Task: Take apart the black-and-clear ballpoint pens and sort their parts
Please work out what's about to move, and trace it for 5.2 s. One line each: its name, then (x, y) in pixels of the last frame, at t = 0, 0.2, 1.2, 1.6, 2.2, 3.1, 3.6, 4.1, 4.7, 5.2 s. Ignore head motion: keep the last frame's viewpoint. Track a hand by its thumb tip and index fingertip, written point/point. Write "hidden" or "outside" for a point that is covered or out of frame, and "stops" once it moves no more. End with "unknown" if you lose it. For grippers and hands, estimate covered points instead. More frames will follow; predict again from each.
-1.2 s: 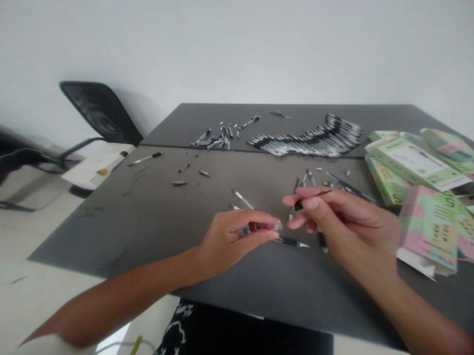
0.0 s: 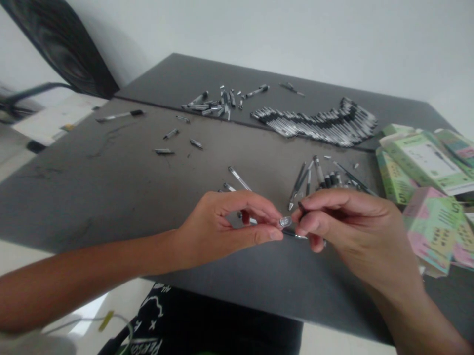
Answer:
black pen cap clip: (303, 210) (295, 208) (289, 219) (288, 220) (288, 221) (277, 224) (281, 224) (279, 229) (277, 222) (278, 222)
clear pen cap: (284, 223) (285, 222) (285, 228) (286, 228) (284, 229) (284, 227) (289, 228) (289, 234) (286, 229) (286, 230)
left hand: (283, 237)/(282, 226) (282, 235)/(282, 225) (281, 234)/(289, 236) (281, 236)/(288, 231) (281, 239)/(284, 234) (284, 235)/(287, 226) (285, 234)/(289, 226) (285, 242)/(288, 234) (283, 237)/(281, 232) (284, 235)/(278, 236)
right hand: (290, 216)/(298, 206) (289, 219)/(293, 204) (286, 227)/(305, 221) unknown

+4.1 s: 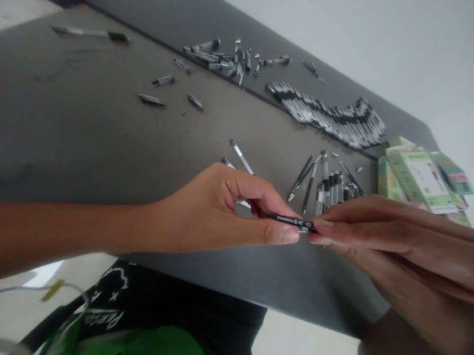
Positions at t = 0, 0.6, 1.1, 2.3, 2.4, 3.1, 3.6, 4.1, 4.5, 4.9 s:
black pen cap clip: (293, 222) (293, 213) (292, 213) (306, 212) (306, 205) (302, 212) (308, 207) (301, 199) (300, 200) (296, 205)
clear pen cap: (303, 229) (300, 222) (303, 224) (306, 219) (306, 211) (302, 219) (307, 212) (299, 203) (299, 202) (294, 210)
left hand: (300, 239)/(299, 228) (295, 232)/(292, 225) (300, 229)/(291, 229) (306, 214)/(299, 223) (303, 204)/(297, 220) (306, 212)/(293, 226) (303, 201)/(299, 230) (307, 211)/(281, 227) (302, 211)/(296, 216) (304, 208)/(313, 220)
right hand: (351, 235)/(323, 243) (334, 236)/(325, 247) (337, 247)/(313, 243) (306, 232)/(322, 218) (303, 225)/(324, 208) (304, 228)/(306, 231) (300, 221)/(328, 205) (295, 208)/(299, 191) (293, 215)/(301, 190) (273, 233)/(301, 188)

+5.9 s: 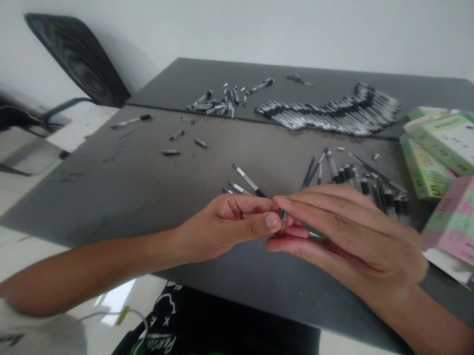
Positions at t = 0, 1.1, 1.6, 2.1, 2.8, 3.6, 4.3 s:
black pen cap clip: (282, 217) hidden (291, 244) (274, 239) (260, 219) (438, 95) (330, 146)
clear pen cap: (282, 221) hidden (288, 244) (278, 241) (264, 220) (436, 98) (330, 146)
left hand: (288, 222)/(305, 230) (298, 251)/(301, 256) (285, 274)/(281, 237) (282, 257)/(272, 231) (279, 242)/(280, 218) (269, 191)/(275, 174) (263, 183)/(270, 172)
right hand: (277, 237)/(271, 204) (287, 249)/(275, 227) (280, 263)/(276, 232) (276, 256)/(271, 233) (272, 230)/(272, 218) (374, 135)/(377, 127) (325, 152)/(324, 150)

